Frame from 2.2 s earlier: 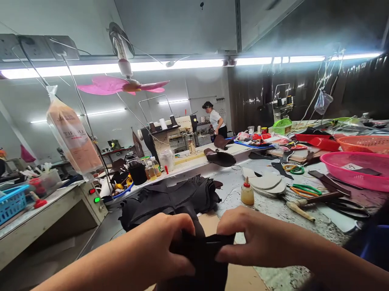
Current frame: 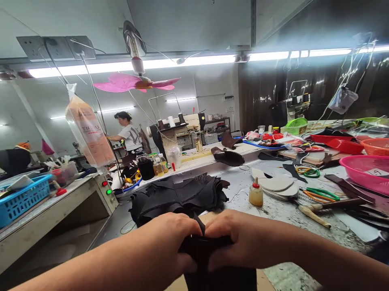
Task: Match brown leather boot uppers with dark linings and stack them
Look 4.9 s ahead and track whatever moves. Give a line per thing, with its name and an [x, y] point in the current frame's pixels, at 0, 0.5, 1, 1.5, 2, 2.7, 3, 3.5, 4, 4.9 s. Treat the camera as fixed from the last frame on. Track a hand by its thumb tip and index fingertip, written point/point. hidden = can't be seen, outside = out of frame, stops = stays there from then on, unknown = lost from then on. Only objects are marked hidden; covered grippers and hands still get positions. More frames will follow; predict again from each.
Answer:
brown leather boot upper with dark lining: [207, 267] [210, 267] [212, 260] [210, 256] [217, 258] [207, 262] [192, 277] [198, 228] [197, 254] [197, 267]
left hand: [189, 264]/[201, 251] [196, 266]/[202, 253] [192, 247]/[200, 242] [197, 231]/[196, 216] [207, 275]/[207, 252] [177, 229]/[179, 234] [200, 221]/[180, 245] [189, 174]/[179, 192] [159, 229]/[164, 235] [158, 229]/[161, 237]
right hand: [210, 273]/[213, 265] [215, 272]/[219, 269] [206, 251]/[211, 251] [201, 229]/[220, 234] [211, 235]/[213, 245] [227, 265]/[233, 263] [199, 270]/[192, 263] [198, 182]/[202, 182] [213, 274]/[204, 253] [228, 287]/[225, 290]

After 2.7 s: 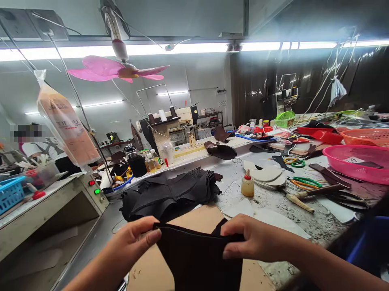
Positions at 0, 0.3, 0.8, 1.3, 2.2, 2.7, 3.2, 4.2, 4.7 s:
brown leather boot upper with dark lining: [199, 260] [183, 280] [189, 227] [191, 250] [191, 262] [199, 258] [196, 251] [203, 255] [206, 259]
left hand: [167, 229]/[170, 234] [191, 219]/[170, 246] [179, 170]/[168, 189] [152, 228]/[156, 233] [150, 228]/[154, 236] [157, 225]/[160, 231] [157, 225]/[159, 231] [160, 223]/[162, 231] [161, 224]/[165, 231]
right hand: [220, 261]/[226, 258] [191, 271]/[184, 265] [189, 179]/[192, 178] [206, 268]/[197, 249] [222, 278]/[219, 283] outside [194, 276]/[192, 272] [191, 275]/[184, 288] [177, 271]/[175, 283]

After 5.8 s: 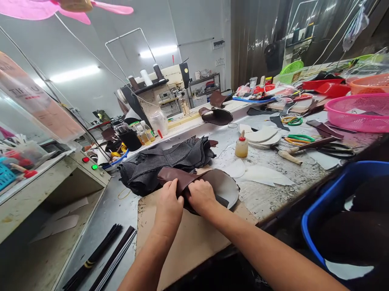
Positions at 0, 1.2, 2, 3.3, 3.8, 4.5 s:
brown leather boot upper with dark lining: [198, 188] [210, 191] [209, 192] [203, 176] [211, 179] [219, 211]
left hand: [176, 196]/[178, 180] [179, 177]/[187, 170] [192, 177]/[198, 175] [190, 165]/[190, 159] [198, 168]/[199, 160] [186, 198]/[182, 193]
right hand: [188, 191]/[190, 192] [196, 174]/[195, 176] [200, 171]/[199, 171] [207, 195]/[201, 190] [229, 185]/[214, 181] [237, 183]/[236, 188]

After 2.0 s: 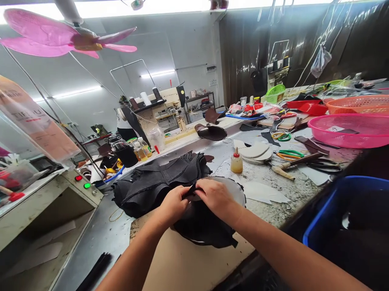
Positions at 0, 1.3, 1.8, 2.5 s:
brown leather boot upper with dark lining: [207, 214] [200, 196] [208, 200] [217, 236]
left hand: [189, 197]/[196, 195] [187, 185]/[187, 179] [195, 188]/[196, 179] [183, 222]/[179, 215]
right hand: [197, 191]/[196, 191] [205, 217]/[198, 211] [226, 207]/[211, 203] [235, 203]/[234, 208]

